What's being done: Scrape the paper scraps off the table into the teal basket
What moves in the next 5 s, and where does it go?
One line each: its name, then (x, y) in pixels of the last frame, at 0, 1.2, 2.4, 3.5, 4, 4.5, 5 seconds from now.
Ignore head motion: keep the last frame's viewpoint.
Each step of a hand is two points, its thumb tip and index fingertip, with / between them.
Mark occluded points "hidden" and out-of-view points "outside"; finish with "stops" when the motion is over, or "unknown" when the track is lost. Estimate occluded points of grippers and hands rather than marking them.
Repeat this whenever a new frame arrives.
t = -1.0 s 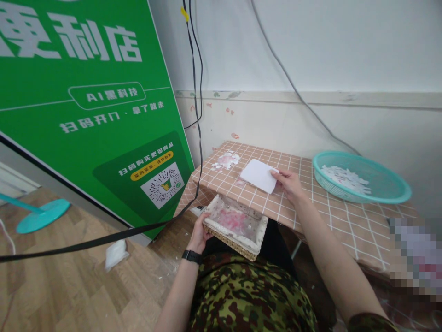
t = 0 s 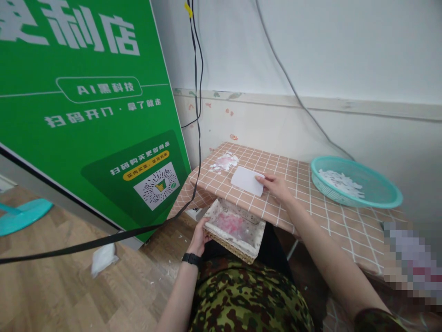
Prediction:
white plastic scraper card: (248, 181) (248, 178) (243, 177) (240, 178) (258, 178) (268, 185) (261, 184)
right hand: (260, 179)/(257, 177) (258, 179)/(258, 176) (254, 178)/(252, 180) (250, 179)/(250, 180) (268, 179)/(269, 178) (277, 183)/(279, 182) (269, 182)/(270, 180)

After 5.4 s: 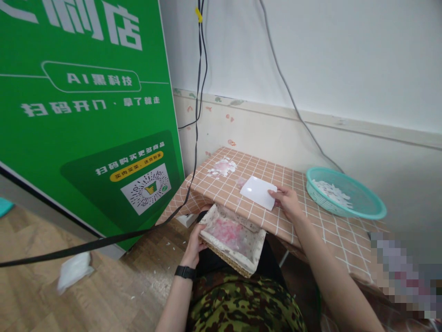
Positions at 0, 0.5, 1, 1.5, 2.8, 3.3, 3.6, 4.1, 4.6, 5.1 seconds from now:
white plastic scraper card: (258, 193) (256, 195) (250, 191) (268, 183) (256, 195) (264, 191) (262, 192) (262, 195) (259, 191) (255, 192)
right hand: (270, 193)/(268, 188) (268, 197)/(267, 193) (262, 194)/(260, 190) (278, 183)/(278, 180) (270, 195)/(266, 190) (276, 191)/(274, 187) (275, 192)/(272, 187) (274, 195)/(270, 191) (272, 192)/(268, 187) (268, 192)/(264, 188)

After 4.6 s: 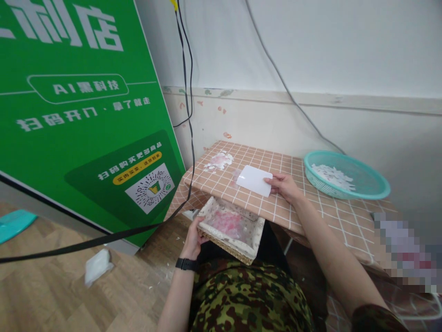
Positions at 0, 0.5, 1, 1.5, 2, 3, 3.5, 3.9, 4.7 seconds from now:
white plastic scraper card: (254, 181) (250, 182) (245, 186) (252, 175) (242, 174) (242, 179) (250, 180) (245, 189) (259, 174)
right hand: (267, 181)/(264, 176) (262, 181)/(259, 177) (258, 185)/(254, 181) (264, 176)/(262, 171) (254, 174)/(250, 171) (254, 178)/(250, 176) (261, 179)/(259, 176) (257, 186)/(254, 183) (268, 174)/(269, 172)

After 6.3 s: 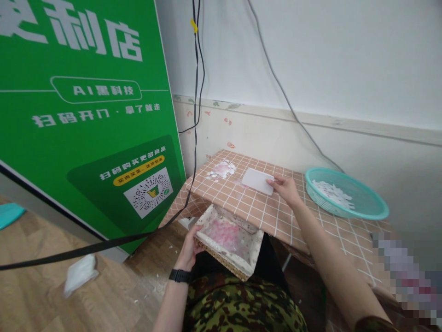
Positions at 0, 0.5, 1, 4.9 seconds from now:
white plastic scraper card: (258, 181) (253, 178) (255, 178) (259, 195)
right hand: (268, 181)/(267, 177) (262, 178)/(261, 178) (267, 180)/(264, 179) (272, 196)/(269, 190)

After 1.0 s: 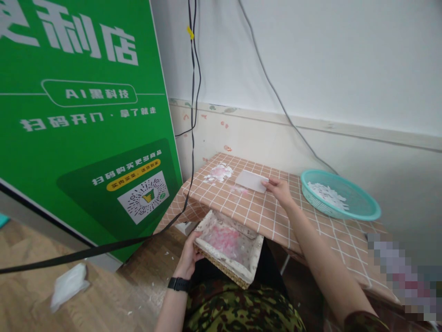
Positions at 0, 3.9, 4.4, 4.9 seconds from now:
white plastic scraper card: (252, 181) (256, 198) (257, 198) (260, 202)
right hand: (264, 183)/(261, 182) (269, 199)/(266, 193) (269, 198)/(268, 193) (272, 202)/(270, 196)

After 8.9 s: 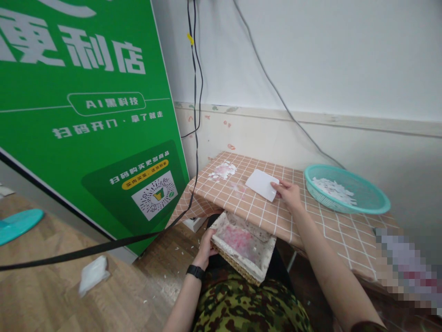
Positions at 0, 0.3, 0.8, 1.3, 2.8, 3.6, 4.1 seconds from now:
white plastic scraper card: (262, 184) (267, 179) (264, 183) (268, 186) (255, 195) (255, 190) (255, 190)
cloth-lined wicker basket: (242, 246) (242, 245) (242, 245) (242, 246) (235, 240) (230, 238) (230, 236)
left hand: (215, 230)/(218, 233) (216, 230)/(218, 233) (214, 230)/(218, 233) (214, 231)/(218, 233) (207, 225)/(211, 227) (203, 225)/(207, 226) (203, 224)/(207, 226)
right hand: (273, 185)/(272, 180) (276, 180)/(278, 177) (274, 181)/(275, 178) (278, 184)/(279, 182) (268, 193)/(264, 191) (265, 188)/(265, 185) (267, 188)/(265, 186)

